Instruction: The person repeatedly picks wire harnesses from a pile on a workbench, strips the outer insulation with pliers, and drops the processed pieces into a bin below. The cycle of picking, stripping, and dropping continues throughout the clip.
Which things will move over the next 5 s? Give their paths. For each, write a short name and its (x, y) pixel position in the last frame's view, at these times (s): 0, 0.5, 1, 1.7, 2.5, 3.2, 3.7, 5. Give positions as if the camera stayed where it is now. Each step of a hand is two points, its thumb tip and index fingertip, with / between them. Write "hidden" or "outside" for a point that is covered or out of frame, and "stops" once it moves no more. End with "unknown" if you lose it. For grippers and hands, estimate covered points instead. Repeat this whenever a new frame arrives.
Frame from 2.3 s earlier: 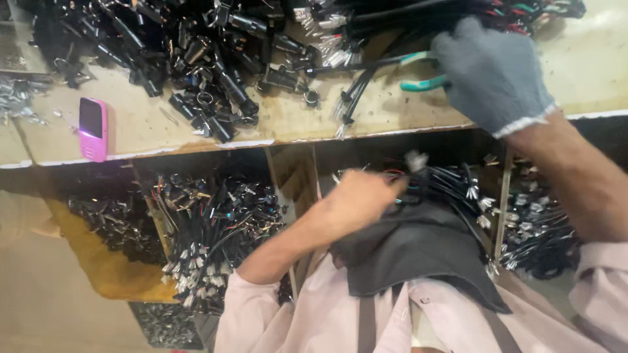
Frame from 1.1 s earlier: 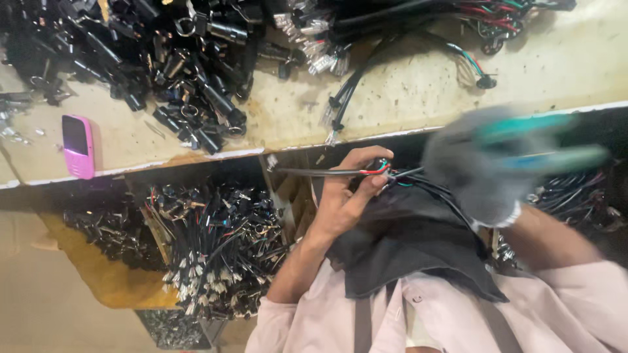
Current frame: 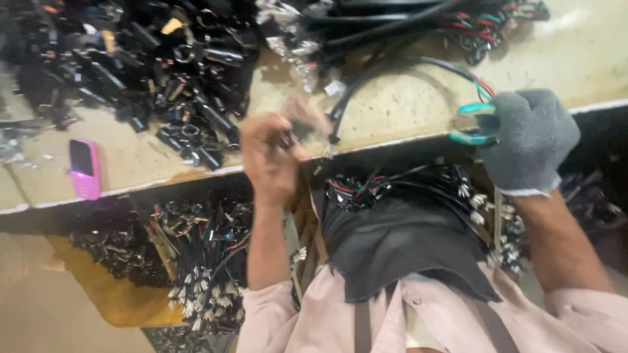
teal-handled pliers: (479, 124) (494, 186) (543, 178) (519, 137) (495, 95) (540, 147) (477, 82) (587, 159)
black wire harness: (407, 61) (408, 73) (376, 105) (423, 176) hidden hidden hidden hidden
black wire harness: hidden hidden hidden hidden (400, 51) (357, 144) hidden hidden
black wire harness: hidden hidden hidden hidden hidden hidden (394, 37) (351, 176)
black ignition switch barrel: (292, 137) (395, 171) (391, 187) hidden hidden hidden hidden hidden
black ignition switch barrel: hidden hidden hidden hidden (384, 165) (394, 196) hidden hidden
left hand: (314, 140)/(296, 122) (403, 184)/(409, 163) (405, 196)/(401, 171) (380, 194)/(382, 176) (389, 174)/(399, 153) (407, 209)/(400, 172) (304, 120)/(301, 92) (402, 189)/(409, 170)
right hand: (470, 115)/(490, 107) (444, 168)/(439, 162) (464, 172)/(459, 176) unknown

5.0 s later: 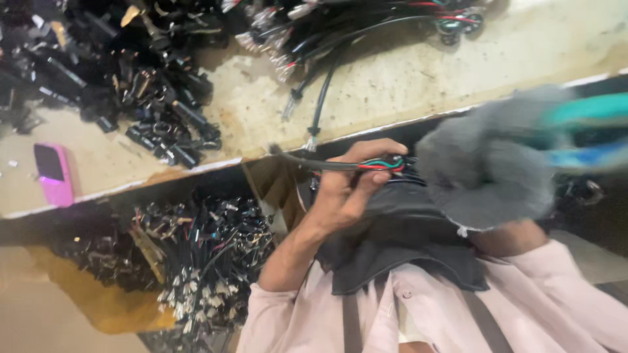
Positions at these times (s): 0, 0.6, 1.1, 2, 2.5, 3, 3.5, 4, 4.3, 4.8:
teal-handled pliers: (564, 135) (502, 27) (441, 85) (403, 201) (415, 161) (521, 103) (412, 115) (447, 92) (399, 203) (530, 168)
black wire harness: (332, 166) (426, 180) hidden hidden hidden hidden hidden hidden hidden hidden
black wire harness: hidden hidden (372, 38) (362, 78) (354, 82) (376, 87) hidden hidden hidden hidden
black wire harness: hidden hidden hidden hidden hidden hidden (345, 74) (360, 68) (315, 120) (347, 156)
black ignition switch barrel: hidden hidden hidden (359, 172) (374, 174) (398, 195) hidden hidden hidden hidden
black ignition switch barrel: hidden hidden hidden hidden hidden hidden hidden (357, 152) (362, 170) (381, 183)
left hand: (383, 176)/(389, 156) (358, 190)/(366, 163) (181, 73)/(182, 44) (379, 172)/(384, 148) (383, 181)/(378, 161) (399, 206)/(400, 157) (223, 109)/(239, 86) (361, 159)/(367, 129) (378, 172)/(386, 152) (394, 192)/(391, 165)
right hand: (487, 162)/(480, 164) (489, 32)/(486, 27) (437, 83)/(455, 72) (399, 178)/(377, 167) (400, 174)/(403, 151) (471, 141)/(469, 123) (420, 95)/(429, 84) (407, 110)/(406, 89) (394, 190)/(380, 178) (464, 160)/(462, 169)

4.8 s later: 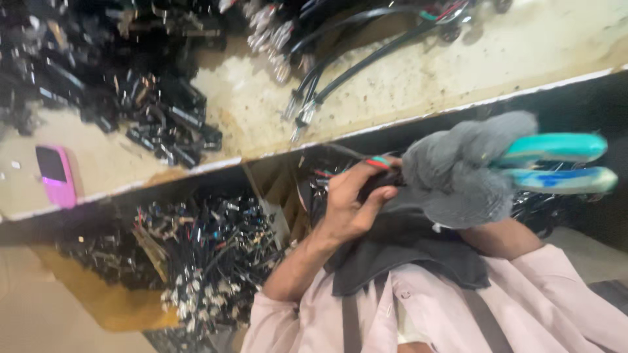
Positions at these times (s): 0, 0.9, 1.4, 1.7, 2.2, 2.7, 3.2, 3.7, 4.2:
teal-handled pliers: (535, 164) (420, 110) (423, 187) (423, 116) (526, 113) (505, 76) (391, 59) (506, 66) (421, 106)
black wire harness: (371, 57) (357, 82) (347, 95) (328, 92) (338, 96) (409, 133) hidden hidden hidden
bunch of black wire harnesses: hidden hidden hidden hidden hidden (363, 23) (344, 33) (353, 43) (353, 43)
right hand: (467, 156)/(465, 165) (417, 107)/(433, 94) (410, 165)/(407, 143) (394, 149)/(395, 139) (425, 151)/(430, 135) (440, 96)/(446, 93) (393, 55)/(395, 4) (468, 57)/(474, 38) (443, 101)/(434, 86)

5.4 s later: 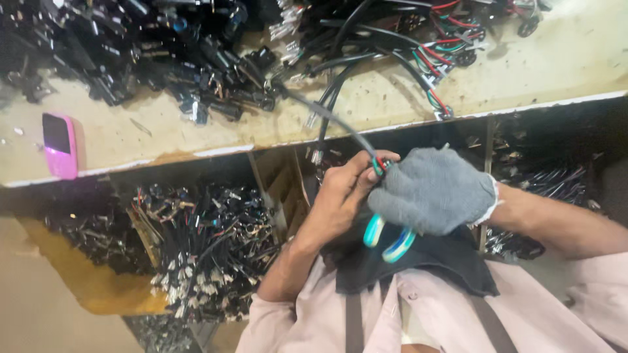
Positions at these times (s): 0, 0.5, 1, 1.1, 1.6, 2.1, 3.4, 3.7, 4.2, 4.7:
teal-handled pliers: (390, 235) (421, 170) (543, 111) (511, 101) (498, 106) (416, 111) (518, 91) (418, 30) (424, 112) (456, 193)
black wire harness: (332, 118) (348, 108) (370, 134) (430, 173) hidden hidden hidden hidden hidden hidden
black wire harness: (385, 53) (385, 53) (385, 53) (385, 53) (385, 53) (390, 54) (382, 99) (454, 203) hidden hidden
black wire harness: hidden hidden hidden hidden hidden hidden hidden hidden (375, 66) (384, 80)
black ignition switch barrel: (377, 173) (381, 181) (407, 194) hidden hidden hidden hidden hidden hidden hidden
black ignition switch barrel: hidden hidden hidden hidden (235, 89) (382, 161) (381, 184) hidden hidden hidden
left hand: (381, 169)/(391, 153) (390, 183)/(388, 161) (419, 205)/(415, 174) (407, 196)/(409, 167) (264, 78)/(239, 66) (390, 170)/(397, 148) (403, 188)/(398, 151) (402, 231)/(432, 183) (276, 77)/(263, 49) (377, 166)/(391, 144)
right hand: (396, 197)/(390, 188) (403, 185)/(404, 181) (442, 143)/(449, 144) (439, 123)/(451, 119) (476, 107)/(480, 87) (431, 111)/(441, 94) (420, 126)/(429, 107) (386, 31)/(389, 14) (424, 107)/(436, 94) (407, 162)/(401, 136)

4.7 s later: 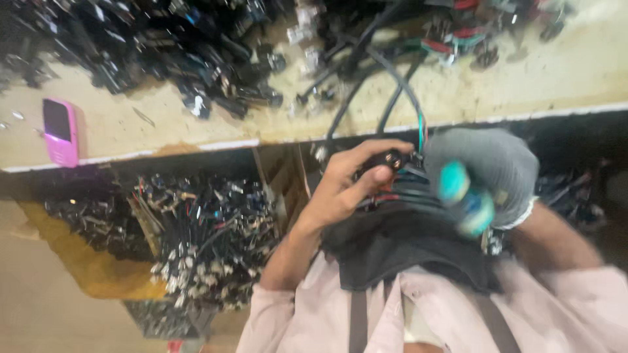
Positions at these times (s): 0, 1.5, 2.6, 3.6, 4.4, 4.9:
teal-handled pliers: (464, 198) (429, 16) (436, 112) (532, 84) (437, 114) (493, 188)
black wire harness: (397, 78) (431, 201) (431, 201) hidden hidden hidden
black wire harness: hidden (362, 27) (352, 84) (376, 154) (431, 210) hidden
black wire harness: hidden hidden hidden hidden (378, 76) (376, 97)
black ignition switch barrel: (385, 162) (358, 200) hidden hidden hidden hidden
black ignition switch barrel: hidden hidden hidden hidden (220, 85) (383, 167)
left hand: (386, 167)/(400, 145) (334, 157)/(337, 137) (395, 182)/(410, 148) (400, 205)/(414, 168) (239, 106)/(233, 77) (389, 176)/(400, 146)
right hand: (415, 163)/(411, 137) (471, 19)/outside (439, 112)/(434, 90) (445, 108)/(448, 101) (431, 116)/(440, 74) (428, 156)/(432, 146)

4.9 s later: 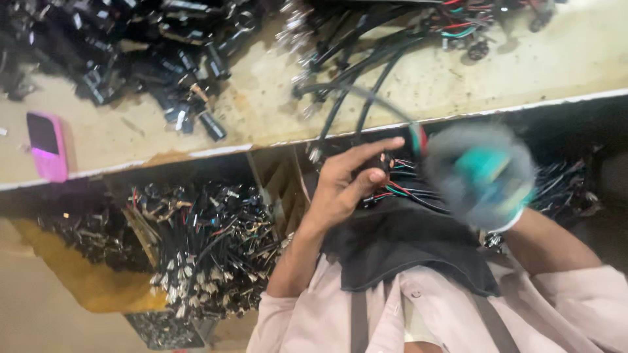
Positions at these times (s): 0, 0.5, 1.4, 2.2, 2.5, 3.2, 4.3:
teal-handled pliers: (491, 181) (415, 191) (432, 30) (414, 103) (384, 201) (416, 183) (439, 222)
black wire harness: (368, 94) (340, 109) (429, 186) hidden hidden hidden hidden
black wire harness: hidden hidden (359, 3) (350, 71) (336, 102) (332, 107) (340, 111)
black ignition switch barrel: (379, 165) (378, 180) hidden hidden hidden hidden hidden
black ignition switch barrel: hidden hidden hidden (365, 153) (367, 158) (372, 169) (392, 197)
left hand: (385, 174)/(395, 143) (394, 177)/(397, 154) (367, 184)/(381, 156) (375, 173)/(389, 129) (384, 163)/(398, 141) (390, 166)/(393, 147) (398, 182)/(414, 174)
right hand: (423, 152)/(427, 141) (401, 171)/(398, 163) (448, 27)/(445, 0) (436, 96)/(431, 75) (402, 170)/(383, 153) (396, 174)/(396, 151) (413, 220)/(395, 189)

